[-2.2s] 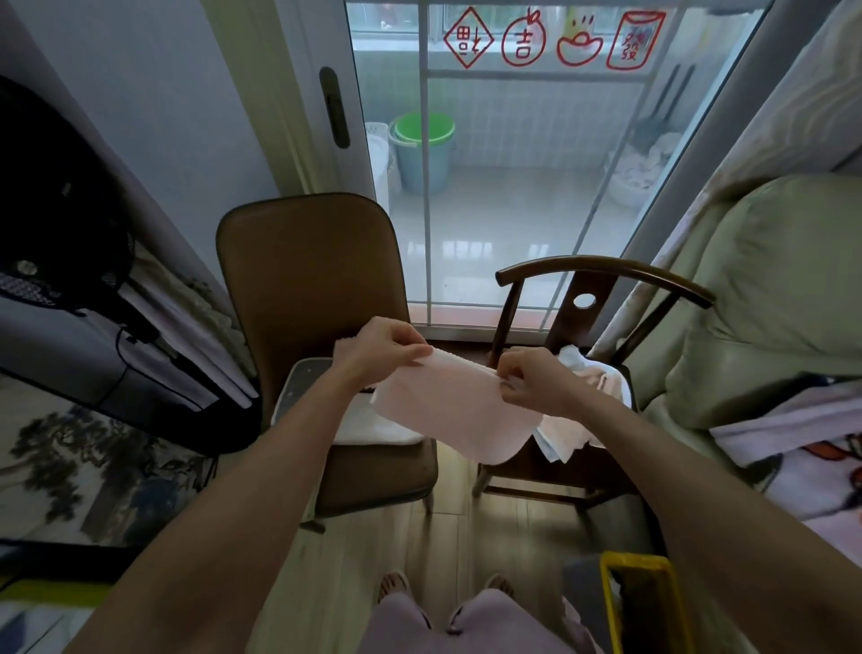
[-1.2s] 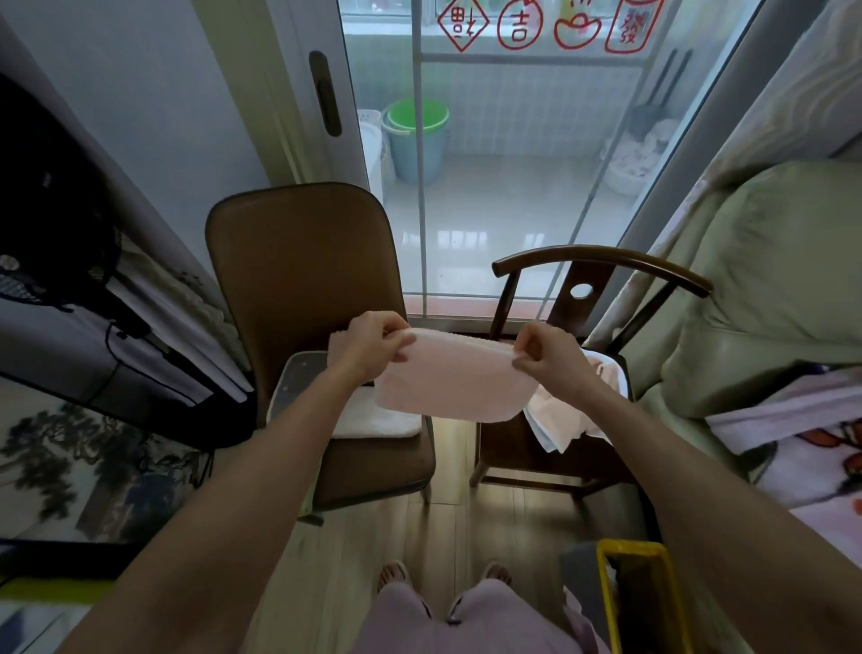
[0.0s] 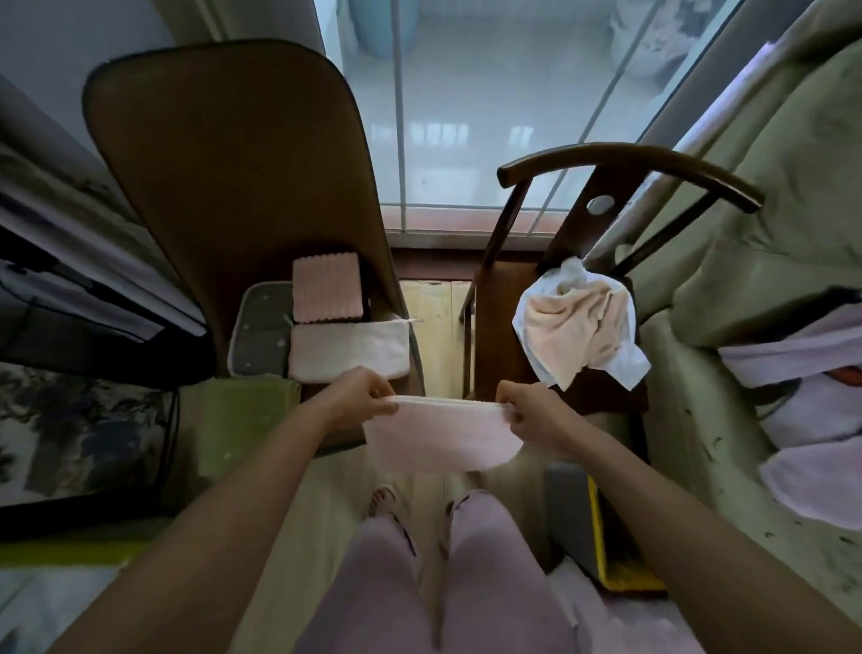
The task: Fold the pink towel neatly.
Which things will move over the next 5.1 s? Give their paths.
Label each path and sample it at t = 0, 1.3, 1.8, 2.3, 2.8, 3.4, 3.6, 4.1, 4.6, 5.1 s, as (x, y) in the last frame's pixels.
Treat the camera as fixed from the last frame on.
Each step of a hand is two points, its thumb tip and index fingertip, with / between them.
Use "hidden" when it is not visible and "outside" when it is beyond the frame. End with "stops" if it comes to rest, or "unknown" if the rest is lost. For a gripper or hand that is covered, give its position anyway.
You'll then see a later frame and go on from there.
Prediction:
pale pink embroidered towel: (442, 433) (358, 394) (353, 400) (351, 398) (362, 389) (357, 391) (357, 394) (343, 378) (347, 370) (351, 367)
left hand: (400, 404)/(400, 406) (346, 446)/(335, 441) (307, 369)/(296, 360) (320, 372)/(322, 356) (348, 377)/(330, 351) (331, 462)/(344, 439) (340, 454)/(337, 445) (311, 369)/(309, 375) (311, 350)/(306, 354) (365, 367)/(366, 343)
right hand: (511, 412)/(500, 413) (387, 426)/(396, 426) (344, 379)/(338, 351) (345, 380)/(340, 352) (377, 363)/(383, 335) (392, 442)/(379, 427) (397, 443)/(384, 419) (365, 353)/(372, 354) (369, 340)/(374, 339) (412, 346)/(412, 341)

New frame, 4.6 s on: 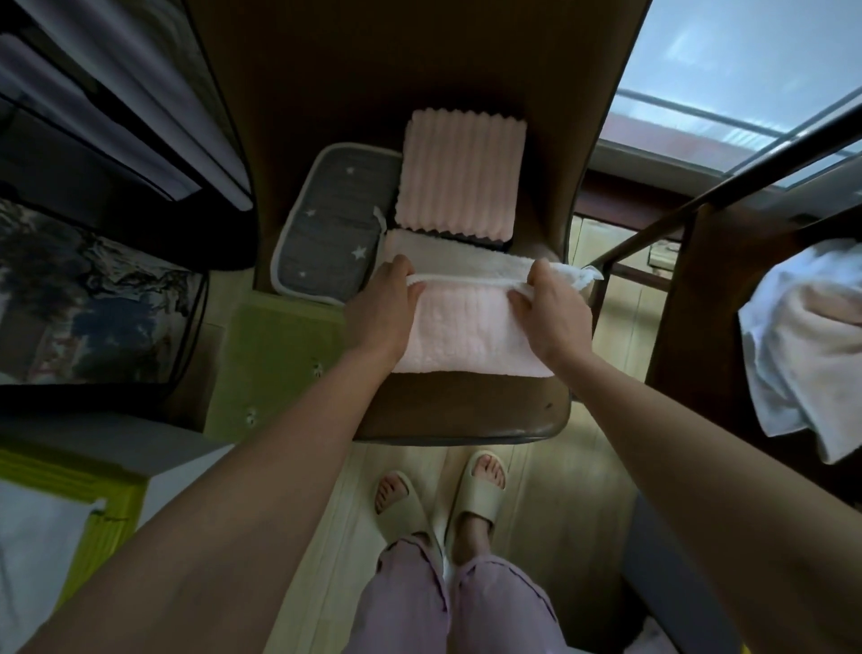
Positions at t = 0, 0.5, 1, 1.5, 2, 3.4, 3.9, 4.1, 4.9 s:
pale pink embroidered towel: (469, 325) (472, 321) (477, 325) (478, 324) (465, 324) (483, 296) (477, 298) (477, 289) (450, 281)
left hand: (419, 275)/(407, 278) (499, 329)/(509, 288) (501, 339)/(513, 292) (393, 333)/(382, 317) (394, 320)/(373, 317) (419, 242)/(393, 231) (464, 299)/(461, 262) (461, 286)/(442, 239) (642, 326)/(633, 271)
right hand: (516, 285)/(529, 286) (604, 321)/(599, 310) (568, 333)/(568, 345) (480, 327)/(491, 282) (472, 319)/(475, 277) (546, 257)/(560, 248) (488, 304)/(498, 268) (497, 291)/(518, 247) (751, 359)/(737, 339)

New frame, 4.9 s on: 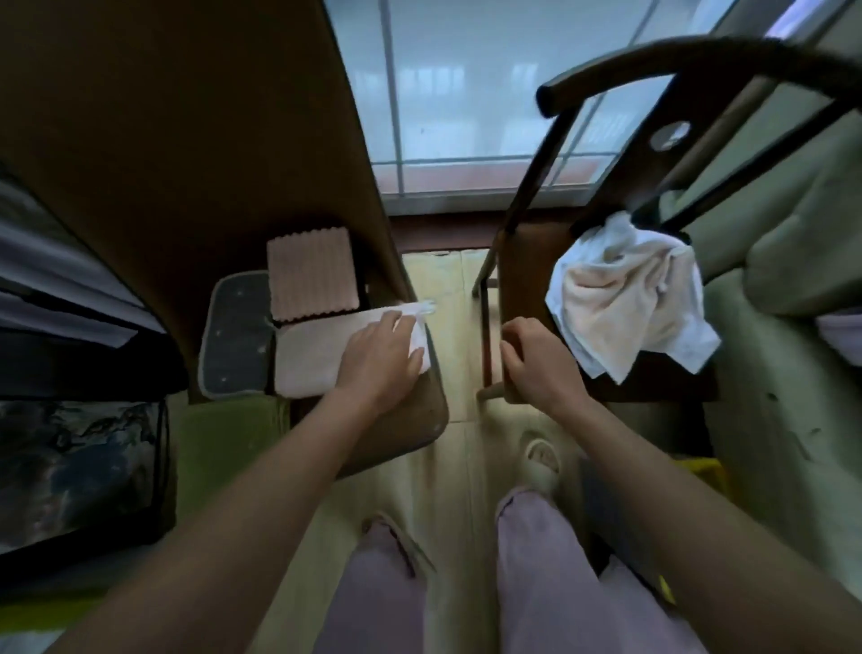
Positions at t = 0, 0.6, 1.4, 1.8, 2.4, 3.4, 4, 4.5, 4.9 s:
peach towel with white trim: (620, 307) (622, 315) (659, 300) (618, 321) (704, 195) (614, 289) (604, 298) (596, 295) (590, 298)
left hand: (423, 341)/(416, 308) (643, 270)/(624, 239) (731, 223)/(726, 215) (663, 274)/(626, 278) (724, 182)/(735, 165) (609, 232)/(596, 236) (593, 239)/(581, 259) (551, 253)/(544, 278) (537, 246)/(526, 257)
right hand: (501, 337)/(500, 326) (684, 250)/(665, 235) (726, 221)/(720, 221) (742, 283)/(763, 297) (842, 216)/(839, 183) (707, 253)/(701, 240) (649, 242)/(661, 249) (626, 254)/(623, 235) (584, 293)/(584, 260)

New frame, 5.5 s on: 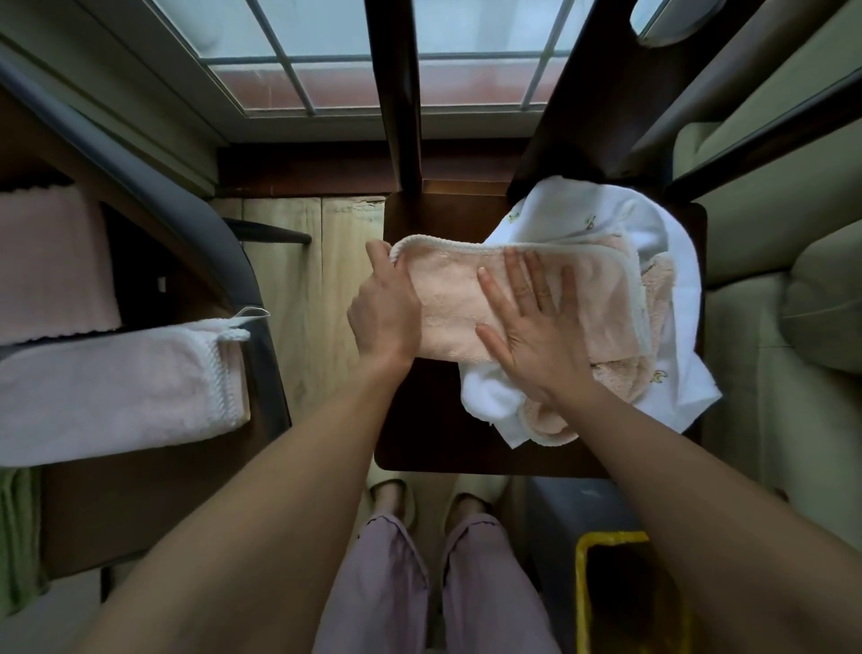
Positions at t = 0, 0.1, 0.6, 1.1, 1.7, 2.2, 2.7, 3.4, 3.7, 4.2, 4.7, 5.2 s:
peach towel with white trim: (515, 301) (517, 298) (554, 301) (547, 295) (511, 317) (498, 318) (422, 294) (401, 309) (382, 299) (403, 313) (388, 292) (433, 295)
white cloth with small prints: (599, 240) (599, 240) (599, 240) (599, 240) (599, 240) (599, 240) (599, 240) (599, 240) (599, 240) (599, 240) (584, 296) (626, 330)
left hand: (398, 250)/(389, 255) (410, 239)/(396, 243) (469, 234)/(453, 245) (444, 224)/(430, 239) (378, 246)/(365, 249) (406, 232)/(401, 263) (397, 232)/(417, 266) (384, 250)/(408, 240) (356, 237)/(374, 232) (359, 243)/(380, 244) (344, 260)/(335, 262) (393, 255)/(389, 264)
right hand: (479, 323)/(485, 268) (486, 321)/(488, 268) (589, 250)/(619, 215) (611, 247)/(634, 267) (654, 267)/(651, 279) (586, 245)/(585, 267) (425, 260)/(425, 245) (476, 273)/(462, 226) (438, 294)/(459, 287) (463, 264)/(482, 245) (446, 289)/(454, 260) (460, 350)/(465, 296)

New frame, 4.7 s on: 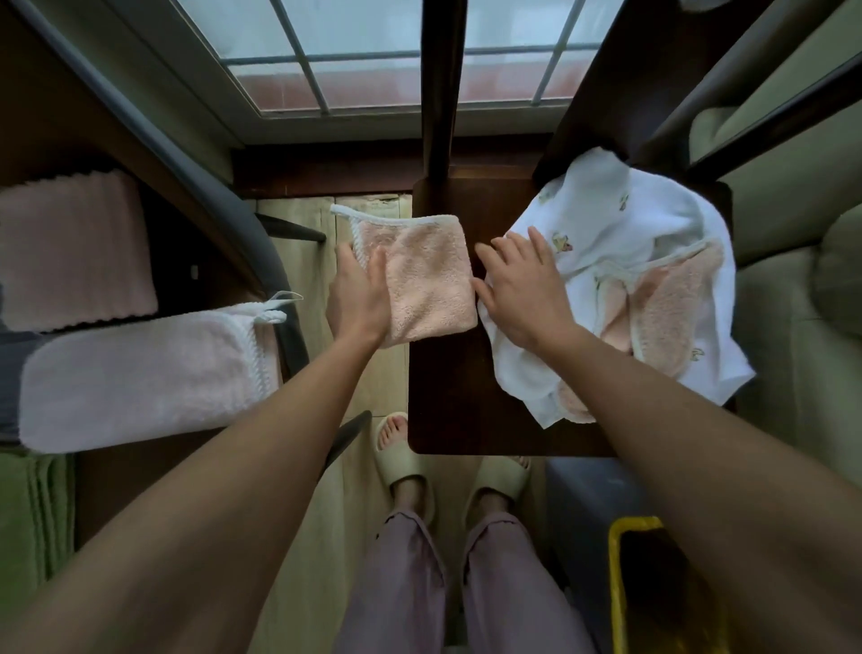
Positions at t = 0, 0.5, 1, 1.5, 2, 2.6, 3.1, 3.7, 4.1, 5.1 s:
peach towel with white trim: (420, 276) (466, 277) (458, 263) (463, 260) (479, 246) (498, 228) stops
peach towel with white trim: (660, 317) (660, 317) (660, 317) (660, 317) (660, 317) (660, 317) outside hidden hidden outside
white cloth with small prints: (613, 276) (677, 300) stops
left hand: (377, 246)/(366, 250) (424, 241)/(417, 252) (416, 232)/(409, 239) (442, 248)/(430, 204) (477, 255)/(465, 205) (545, 304)/(541, 278) (644, 347)/(643, 311) (814, 197)/(810, 226) (606, 289)/(592, 296) (502, 458)/(498, 460)
right hand: (476, 274)/(482, 246) (491, 333)/(495, 280) (521, 296)/(486, 267) (485, 267)/(482, 223) (486, 252)/(498, 202) (643, 303)/(643, 278) (716, 360)/(710, 322) outside outside (767, 499)/(700, 457)

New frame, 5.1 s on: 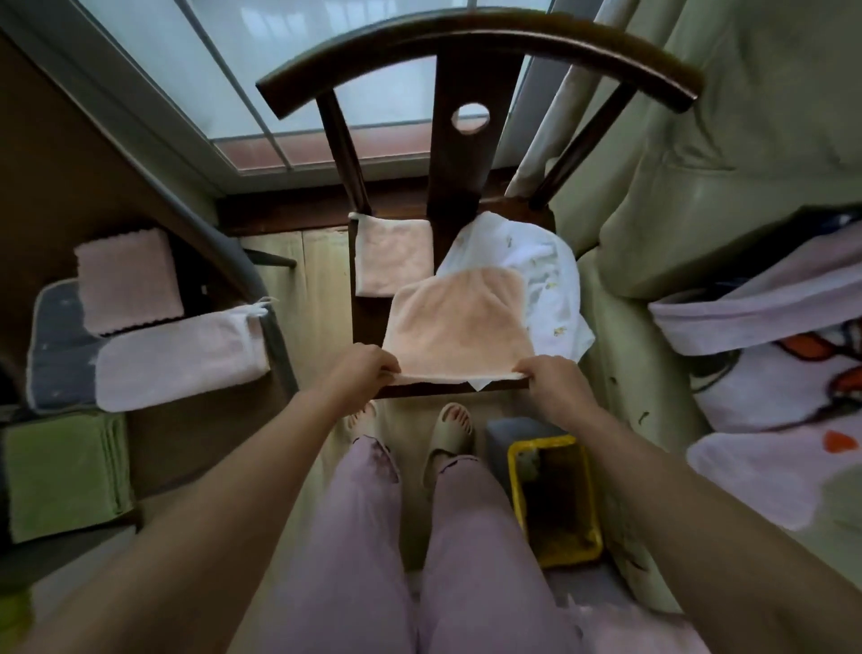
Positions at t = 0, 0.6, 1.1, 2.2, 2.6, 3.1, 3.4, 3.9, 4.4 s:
peach towel with white trim: (458, 328) (455, 314) (457, 318) (479, 293) (452, 308) (445, 295) (441, 287) (441, 286) (432, 287)
left hand: (393, 372)/(395, 377) (397, 280)/(397, 287) (414, 294)/(420, 279) (482, 298)/(462, 306) (445, 312)/(418, 315) (420, 261)/(409, 289) (405, 254)/(393, 259) (392, 270)/(387, 293) (372, 264)/(355, 266)
right hand: (539, 383)/(513, 369) (523, 279)/(511, 282) (499, 281)/(503, 283) (518, 240)/(524, 237) (508, 260)/(513, 251) (513, 262)/(514, 262) (480, 270)/(479, 244) (442, 293)/(451, 259) (428, 301)/(438, 267)

